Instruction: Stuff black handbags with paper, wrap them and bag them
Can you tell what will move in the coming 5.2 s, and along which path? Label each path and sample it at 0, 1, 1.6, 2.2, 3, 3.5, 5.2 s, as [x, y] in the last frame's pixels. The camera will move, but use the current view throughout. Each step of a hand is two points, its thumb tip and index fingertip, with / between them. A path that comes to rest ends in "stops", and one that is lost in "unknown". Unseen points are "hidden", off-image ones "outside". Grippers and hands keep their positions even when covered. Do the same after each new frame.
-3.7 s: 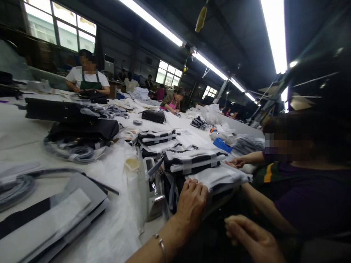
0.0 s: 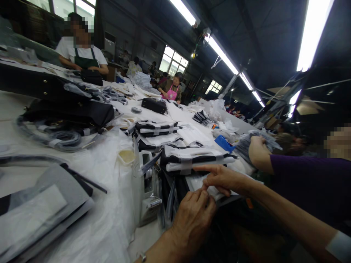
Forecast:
left hand: [211, 208]/[214, 199] [213, 205]/[219, 196] [213, 207]/[214, 202] [212, 209]/[214, 204] [217, 209]/[225, 192] [212, 208]/[215, 204] [165, 247]/[164, 197]
right hand: [206, 184]/[195, 169] [217, 191]/[196, 179] [212, 177]/[197, 177] unknown

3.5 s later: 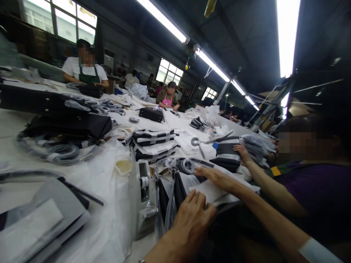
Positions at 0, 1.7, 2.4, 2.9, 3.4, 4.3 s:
paper-wrapped black handbag: [38, 221] [38, 221] [59, 231] [76, 209] [46, 237] [222, 187]
left hand: [209, 216]/[211, 211] [157, 253]/[155, 203] unknown
right hand: [199, 167]/[192, 170] [172, 193]/[170, 188] outside outside outside/[27, 259] unknown

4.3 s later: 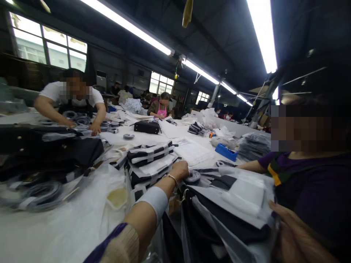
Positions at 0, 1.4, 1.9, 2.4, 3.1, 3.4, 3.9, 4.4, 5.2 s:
black handbag with gold clasp: [33, 139] [33, 139] outside [30, 166] outside outside outside hidden hidden

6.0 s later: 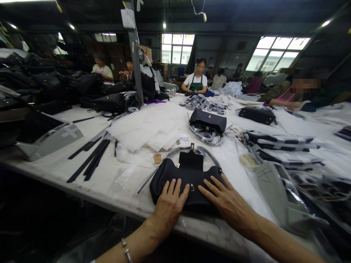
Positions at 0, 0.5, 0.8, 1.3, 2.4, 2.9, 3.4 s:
left hand: [182, 197]/[189, 185] [178, 217]/[184, 190] [172, 208]/[178, 187] [155, 198]/[169, 187] unknown
right hand: [217, 198]/[197, 188] [200, 193]/[197, 177] [188, 193]/[187, 176] [187, 189]/[187, 172] [200, 183]/[197, 167] [218, 168]/[213, 160] [247, 161]/[243, 160]

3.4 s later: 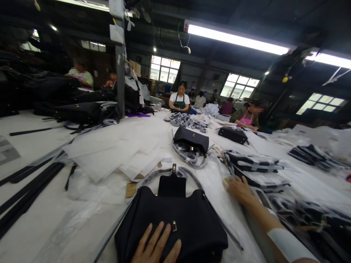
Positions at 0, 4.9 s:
right hand: [233, 188]/[228, 185] [127, 150]/[128, 151]

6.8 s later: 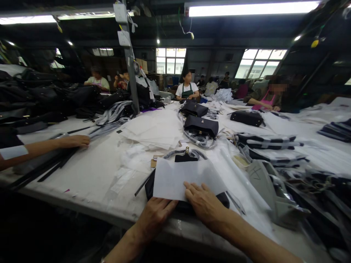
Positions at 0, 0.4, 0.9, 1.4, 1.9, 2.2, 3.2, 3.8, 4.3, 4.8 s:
white wrapping paper sheet: [188, 180] [195, 177] [191, 180] [187, 180] [185, 181] [186, 182] [187, 183] [188, 182] [187, 183] [191, 185]
left hand: [171, 207]/[180, 201] [189, 200]/[193, 192] [172, 193]/[172, 195] [182, 193]/[187, 195] [179, 193]/[184, 191] [178, 194]/[185, 189] [180, 197]/[184, 196] [186, 184]/[190, 183] [180, 182]/[187, 178] [182, 180]/[178, 175]
right hand: [194, 198]/[184, 197] [190, 204]/[181, 192] [196, 200]/[181, 187] [193, 209]/[180, 191] [189, 189]/[188, 191] [189, 190]/[185, 190] [188, 194]/[185, 194] [190, 195]/[187, 193] [186, 170]/[184, 173] [186, 174]/[185, 175]

